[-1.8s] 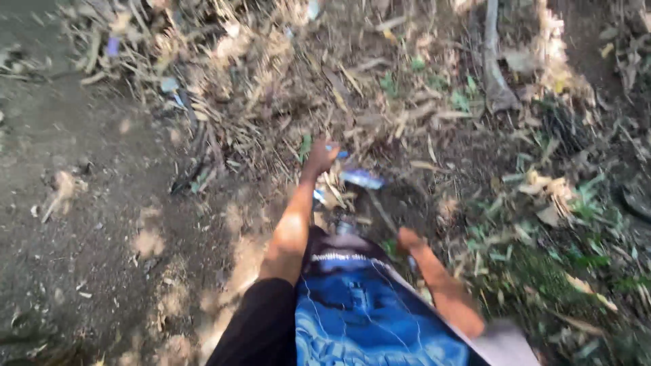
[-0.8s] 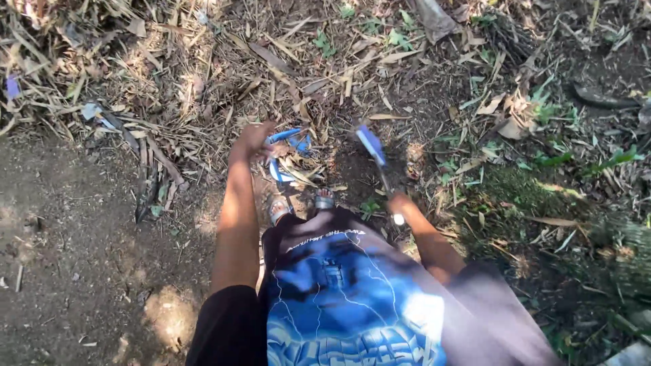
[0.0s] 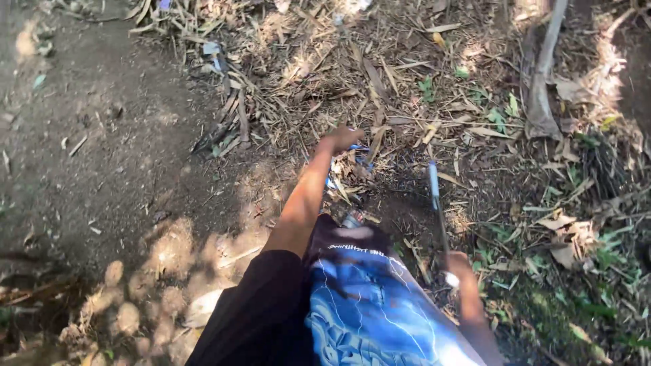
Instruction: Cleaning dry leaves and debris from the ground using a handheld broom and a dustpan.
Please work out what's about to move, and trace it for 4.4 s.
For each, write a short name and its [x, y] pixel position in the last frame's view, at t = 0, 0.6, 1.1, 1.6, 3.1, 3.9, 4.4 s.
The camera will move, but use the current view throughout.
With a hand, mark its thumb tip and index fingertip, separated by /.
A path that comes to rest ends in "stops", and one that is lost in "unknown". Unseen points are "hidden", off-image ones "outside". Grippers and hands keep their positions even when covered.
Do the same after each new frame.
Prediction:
purple and white broom: [439, 211] [379, 208] [437, 218] [379, 209] [265, 131] outside outside
blue dustpan: [351, 168] [344, 166] [337, 165] [333, 169] [198, 113] outside outside
white dustpan handle: hidden hidden hidden hidden [230, 146] [151, 4] outside
bunch of dry leaves and debris: [351, 179] [337, 188] [341, 185] [336, 184] [201, 109] outside outside
left hand: [364, 135]/[354, 145] [353, 133]/[346, 137] [349, 125]/[342, 134] [341, 121]/[338, 129] [228, 131]/[228, 136] [173, 16]/[173, 24] outside
right hand: [440, 259]/[440, 262] [417, 251]/[415, 254] [425, 249]/[429, 250] [402, 242]/[401, 246] [300, 159]/[307, 154] [243, 27]/[240, 17] [240, 4]/[236, 5]

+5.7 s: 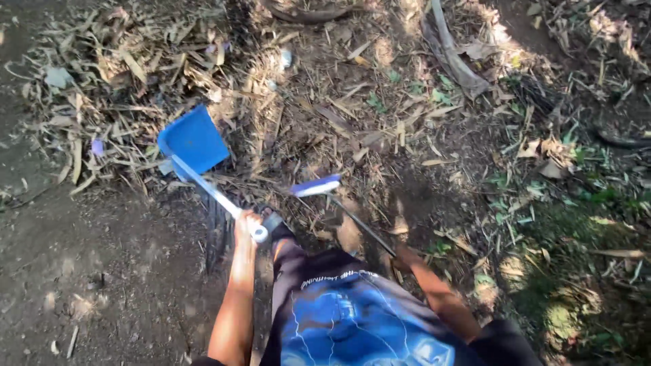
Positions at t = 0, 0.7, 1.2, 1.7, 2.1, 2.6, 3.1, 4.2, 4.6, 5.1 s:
purple and white broom: [351, 216] [361, 240] [391, 198] [429, 235] [374, 192] [434, 227] [419, 211] [448, 167] [480, 196] [434, 120]
blue dustpan: [194, 142] [249, 171] [246, 197] [295, 171] [310, 162] [324, 148] [329, 117] [393, 52] [390, 67] [378, 93]
white dustpan handle: [216, 195] [249, 231] [251, 250] [280, 232] [288, 220] [299, 201] [303, 164] [363, 90] [363, 103] [368, 137]
left hand: [251, 206]/[248, 211] [261, 247]/[259, 252] [267, 258]/[264, 268] [283, 249]/[282, 255] [290, 239]/[285, 245] [302, 218]/[298, 222] [304, 179]/[302, 182] [363, 108]/[360, 110] [365, 118]/[362, 121] [370, 146]/[370, 149]
right hand: [394, 255]/[395, 249] [396, 276]/[398, 272] [405, 249]/[403, 251] [411, 255]/[412, 257] [389, 227]/[387, 226] [430, 266]/[434, 268] [425, 248]/[426, 244] [450, 202]/[447, 204] [466, 220]/[465, 226] [453, 151]/[452, 156]

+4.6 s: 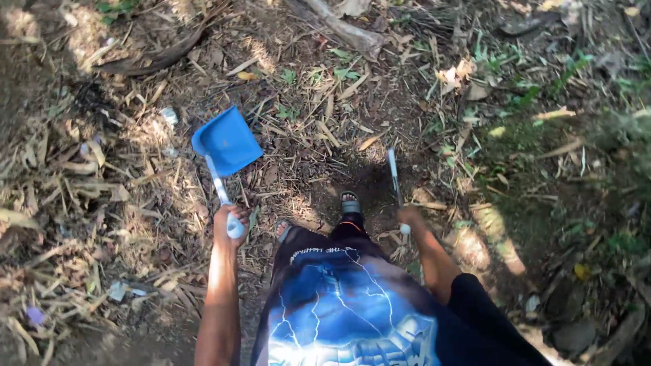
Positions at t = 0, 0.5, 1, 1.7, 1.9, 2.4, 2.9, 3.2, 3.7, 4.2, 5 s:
purple and white broom: [396, 185] [311, 149] [370, 131] [325, 147] [279, 146] [344, 137] [306, 153] [266, 155] [292, 142] [277, 149] [337, 142]
blue dustpan: [228, 141] [229, 178] [220, 181] [229, 187] [223, 189] [215, 186] [200, 177] [154, 193] [171, 196] [198, 214] [189, 215]
white dustpan handle: [222, 193] [243, 230] [235, 230] [235, 233] [225, 228] [214, 228] [197, 238] [177, 244] [188, 243] [210, 251] [194, 257]
left hand: [232, 206]/[230, 213] [250, 237]/[252, 241] [240, 238]/[242, 241] [237, 236]/[240, 232] [221, 219]/[221, 218] [214, 232]/[219, 229] [192, 251]/[200, 246] [189, 251]/[192, 251] [193, 249]/[198, 248] [204, 250]/[213, 249] [184, 255]/[190, 255]
right hand: [394, 214]/[396, 220] [345, 169]/[346, 176] [401, 165]/[404, 161] [348, 170]/[352, 170] [331, 169]/[332, 170] [380, 171]/[382, 175] [333, 176]/[339, 177] [305, 174]/[310, 175] [348, 165]/[348, 165] [306, 166]/[308, 163] [356, 170]/[360, 170]

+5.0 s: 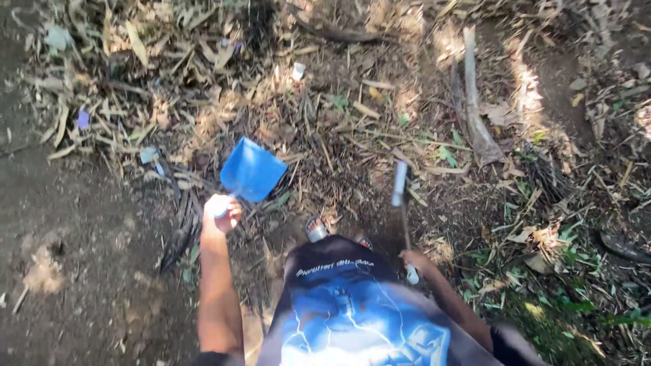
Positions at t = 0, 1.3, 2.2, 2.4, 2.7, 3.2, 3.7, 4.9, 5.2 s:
purple and white broom: [404, 216] [298, 200] [300, 269] [278, 212] [270, 207] [281, 275] [237, 154] [285, 174] [309, 132]
blue dustpan: [252, 170] [204, 189] [257, 343] [267, 346] [266, 345] [235, 332] [235, 290] [268, 264] [277, 215]
white dustpan handle: [226, 203] [205, 248] outside outside [289, 363] [261, 357] [244, 353] [268, 280] [270, 249]
left hand: [221, 195]/[225, 200] [204, 248]/[208, 244] outside outside [278, 365]/outside [245, 359]/[245, 357] [241, 359]/[242, 350] [256, 275]/[273, 277] [268, 238]/[278, 241]
right hand: [399, 250]/[402, 254] [345, 217]/[350, 214] [306, 247]/[308, 246] [296, 205]/[297, 207] [309, 220]/[310, 223] [274, 249]/[277, 248] [266, 176]/[266, 178] [305, 180]/[309, 183] [332, 168]/[335, 168]

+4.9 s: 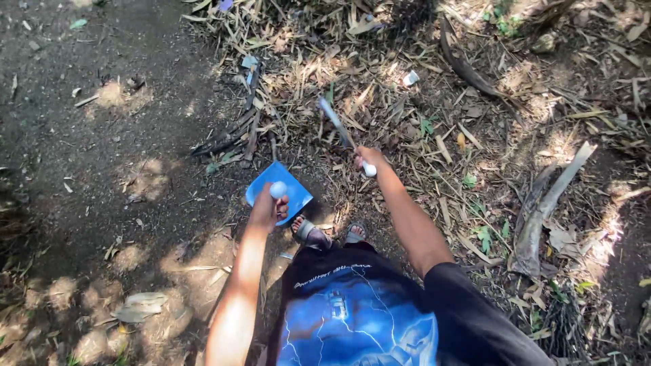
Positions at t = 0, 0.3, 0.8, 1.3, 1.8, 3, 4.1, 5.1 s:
purple and white broom: [344, 134] [389, 110] [453, 206] [439, 274] [399, 265] [366, 243] [386, 123] [369, 197]
blue dustpan: [280, 192] [313, 160] [352, 143] [357, 144] [346, 136] stops
white dustpan handle: [277, 192] [295, 170] [344, 159] [333, 153] [319, 147] [295, 120] [311, 168] [251, 110]
left hand: [270, 182]/[281, 193] [300, 161]/[305, 169] [354, 154]/[351, 153] [359, 147]/[366, 148] [321, 129]/[328, 135] [284, 94]/[287, 101] [176, 154]/[186, 157] [207, 77]/[212, 83]
right hand: [355, 151]/[357, 155] [385, 153]/[387, 155] [444, 230]/[441, 231] [424, 289]/[423, 294] [384, 294]/[385, 297] [364, 272]/[365, 272] [339, 163]/[337, 166] [368, 215]/[365, 209]

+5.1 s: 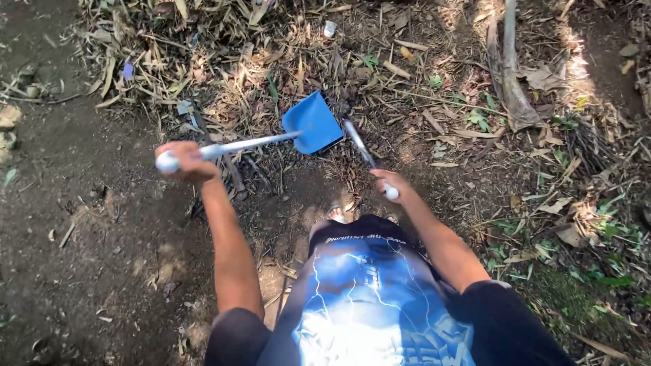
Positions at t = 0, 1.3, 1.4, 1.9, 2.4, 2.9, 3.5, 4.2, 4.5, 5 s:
purple and white broom: [367, 158] [376, 174] [376, 174] [389, 177] [384, 175] [372, 173] [368, 176] stops
blue dustpan: [312, 123] [312, 123] [312, 123] [312, 123] [310, 121] [305, 137] stops
white dustpan handle: [224, 149] [259, 113] [258, 113] [260, 116] [273, 147] [270, 161] [259, 174] [265, 166] [268, 168] [271, 167]
left hand: [167, 146]/[175, 149] [245, 90]/[244, 94] [245, 92]/[244, 94] [247, 97]/[247, 100] [283, 134]/[286, 133] [266, 145]/[266, 151] [249, 159]/[257, 171] [251, 156]/[259, 160] [257, 156]/[263, 158] [262, 154]/[270, 160]
right hand: [376, 172]/[370, 170] [392, 192]/[386, 191] [393, 193]/[388, 191] [400, 194]/[394, 193] [398, 193]/[390, 192] [384, 189]/[379, 191] [380, 194]/[375, 195] stops

